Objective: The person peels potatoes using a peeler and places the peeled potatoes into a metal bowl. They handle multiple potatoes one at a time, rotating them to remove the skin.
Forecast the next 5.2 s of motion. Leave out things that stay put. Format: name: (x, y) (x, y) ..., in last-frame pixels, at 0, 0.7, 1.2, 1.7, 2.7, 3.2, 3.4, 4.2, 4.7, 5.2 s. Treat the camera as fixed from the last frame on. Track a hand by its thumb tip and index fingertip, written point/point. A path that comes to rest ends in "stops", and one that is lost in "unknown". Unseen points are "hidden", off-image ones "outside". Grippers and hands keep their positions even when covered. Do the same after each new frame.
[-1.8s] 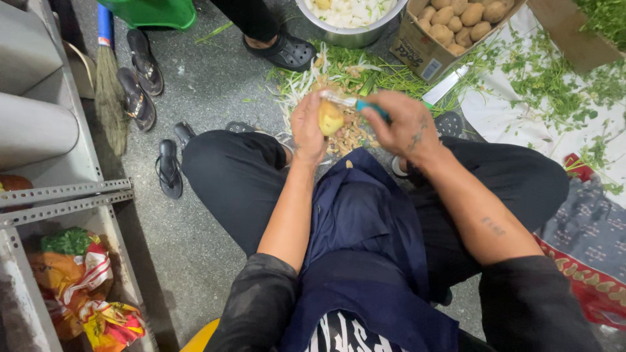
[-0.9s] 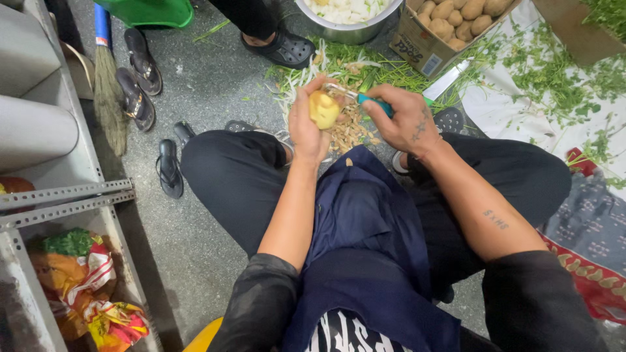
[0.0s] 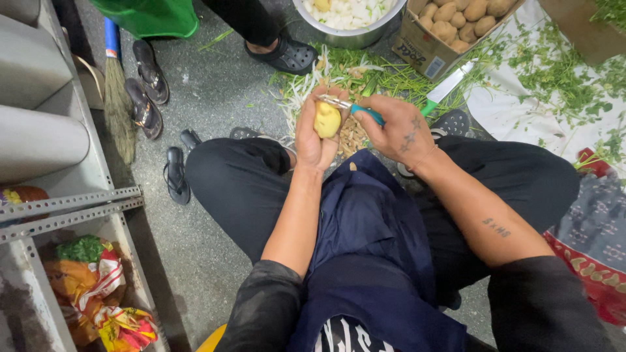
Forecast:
teal-handled peeler: (353, 109) (348, 114) (357, 100) (343, 104) (352, 101) (345, 108) (347, 102) (336, 108) (344, 112) (493, 4)
small potato: (327, 119) (321, 108) (330, 116) (325, 116) (321, 118) (318, 120) (313, 116) (307, 119) stops
left hand: (307, 102)/(322, 90) (293, 94)/(316, 88) (299, 95)/(328, 88) (291, 94)/(324, 90) (295, 99)/(317, 88) (296, 96)/(311, 95) (287, 97)/(308, 94) (287, 96)/(302, 93) (281, 99)/(298, 98) (299, 102)/(315, 99)
right hand: (358, 115)/(360, 107) (355, 121)/(355, 110) (361, 107)/(365, 98) (348, 111)/(352, 100) (357, 109)/(358, 102) (352, 114)/(350, 106) (354, 111)/(354, 102) (342, 116)/(345, 106) (350, 116)/(349, 109) (497, 16)/(491, 15)

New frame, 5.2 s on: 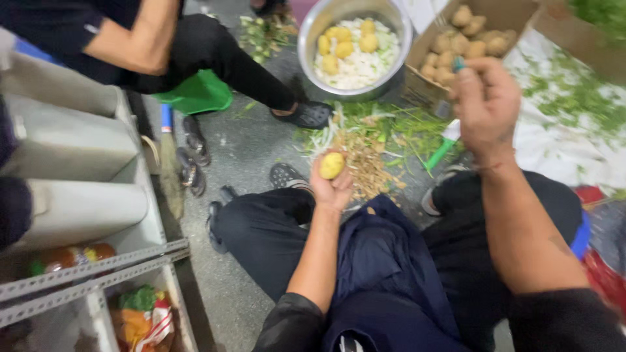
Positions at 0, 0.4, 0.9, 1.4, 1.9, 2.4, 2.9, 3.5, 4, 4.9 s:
teal-handled peeler: (459, 65) (459, 46) (498, 30) (565, 24) (414, 117) (434, 121) (545, 48) (508, 55) (478, 60) (347, 158)
small potato: (332, 165) (352, 168) (304, 94) (360, 55) stops
oval potato: hidden hidden hidden hidden hidden hidden hidden hidden (434, 54) (306, 148)
left hand: (320, 154)/(333, 150) (342, 156)/(352, 156) (301, 100)/(311, 95) (330, 85)/(336, 81) (391, 127)/(391, 107) (383, 121)/(389, 119) (383, 133)/(392, 121) (386, 133)/(387, 121) (391, 129)/(381, 100) (278, 131)/(310, 127)
right hand: (464, 73)/(460, 72) (465, 56)/(459, 67) (503, 42)/(488, 53) (562, 36)/(545, 46) (419, 127)/(426, 114) (441, 130)/(445, 119) (552, 53)/(558, 48) (476, 53)/(481, 54) (496, 56)/(507, 71) (360, 167)/(357, 153)

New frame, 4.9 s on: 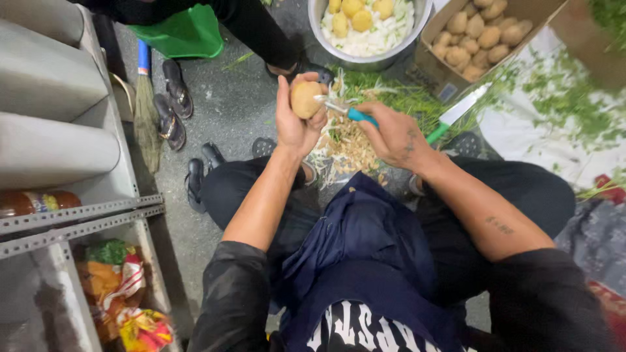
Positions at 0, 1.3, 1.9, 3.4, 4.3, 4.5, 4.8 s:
teal-handled peeler: (350, 113) (330, 109) (328, 101) (330, 93) (342, 73) (330, 100) (332, 99)
oval potato: (306, 99) (306, 99) (303, 97) (301, 78) (303, 77) (302, 66) (295, 64)
left hand: (278, 76)/(313, 76) (272, 91)/(305, 78) (271, 89)/(299, 74) (265, 70)/(298, 54) (272, 59)/(307, 43) (269, 53)/(304, 40) (273, 54)/(299, 39)
right hand: (362, 125)/(360, 109) (335, 117)/(336, 105) (334, 109)/(334, 99) (337, 105)/(340, 93) (346, 86)/(350, 75) (336, 111)/(336, 96) (338, 110)/(341, 99)

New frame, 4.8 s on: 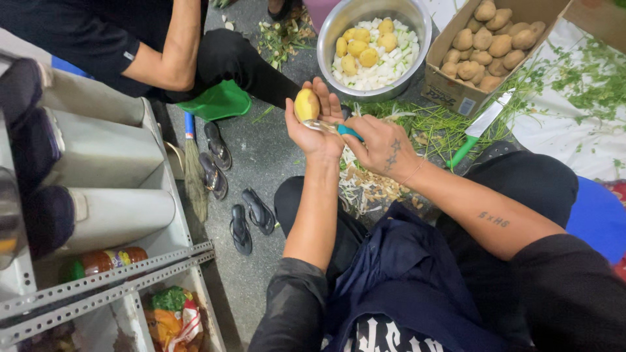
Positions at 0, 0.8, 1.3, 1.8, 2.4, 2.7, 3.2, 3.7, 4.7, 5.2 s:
teal-handled peeler: (339, 129) (345, 113) (356, 95) (349, 113) (339, 121) (334, 118) (344, 111) (347, 104) (338, 122) (337, 128)
left hand: (286, 101)/(306, 85) (290, 100)/(312, 86) (282, 93)/(309, 79) (287, 98)/(314, 84) (279, 107)/(309, 87) (278, 110)/(309, 89) (277, 106)/(314, 90) (275, 107)/(312, 88) (286, 100)/(308, 82) (293, 98)/(307, 88)
right hand: (347, 138)/(347, 128) (353, 123)/(351, 114) (364, 105)/(364, 96) (358, 124)/(363, 110) (346, 130)/(347, 120) (343, 125)/(343, 114) (352, 119)/(353, 114) (355, 112)/(356, 109) (344, 129)/(348, 123) (344, 137)/(346, 127)

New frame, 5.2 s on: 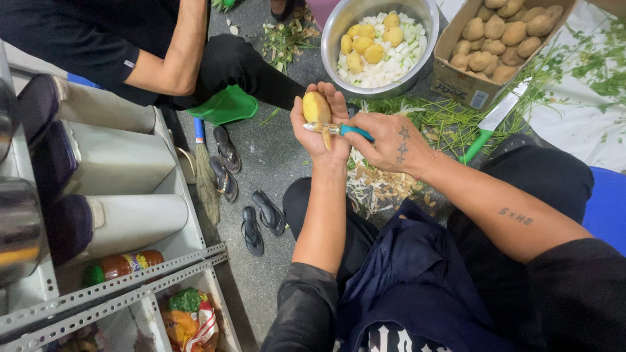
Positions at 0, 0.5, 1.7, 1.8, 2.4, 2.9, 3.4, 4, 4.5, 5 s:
teal-handled peeler: (341, 129) (343, 120) (346, 130) (344, 132) (338, 128) (338, 116) (358, 105) (342, 125) (349, 118) (349, 121)
right hand: (349, 138)/(351, 128) (350, 128)/(350, 119) (354, 138)/(358, 130) (353, 139)/(352, 127) (343, 137)/(346, 128) (344, 125)/(348, 120) (365, 114)/(369, 112) (347, 132)/(355, 128) (355, 128)/(363, 121) (356, 129)/(365, 124)

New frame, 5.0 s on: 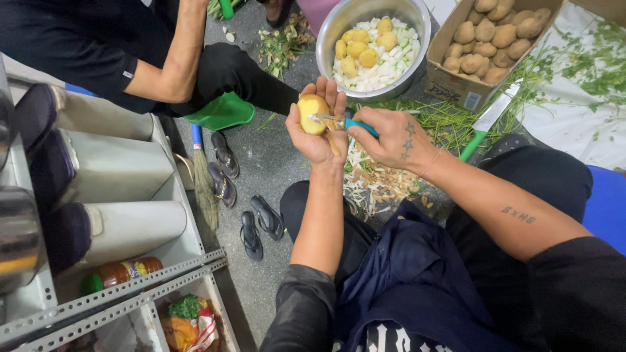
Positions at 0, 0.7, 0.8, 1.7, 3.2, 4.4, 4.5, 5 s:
teal-handled peeler: (346, 123) (371, 94) (369, 103) (365, 112) (371, 122) (355, 115) (355, 115) (355, 109)
oval potato: (313, 113) (329, 112) (328, 112) (337, 124) (339, 127) (321, 124) (322, 123) (322, 116)
left hand: (293, 107)/(312, 88) (317, 101)/(326, 87) (316, 102)/(328, 88) (301, 115)/(337, 97) (317, 117)/(335, 96) (286, 117)/(314, 98) (285, 117)/(314, 99) (293, 104)/(315, 91)
right hand: (353, 131)/(361, 126) (376, 102)/(381, 101) (376, 110)/(380, 108) (369, 119)/(372, 114) (378, 127)/(378, 125) (359, 121)/(366, 119) stops

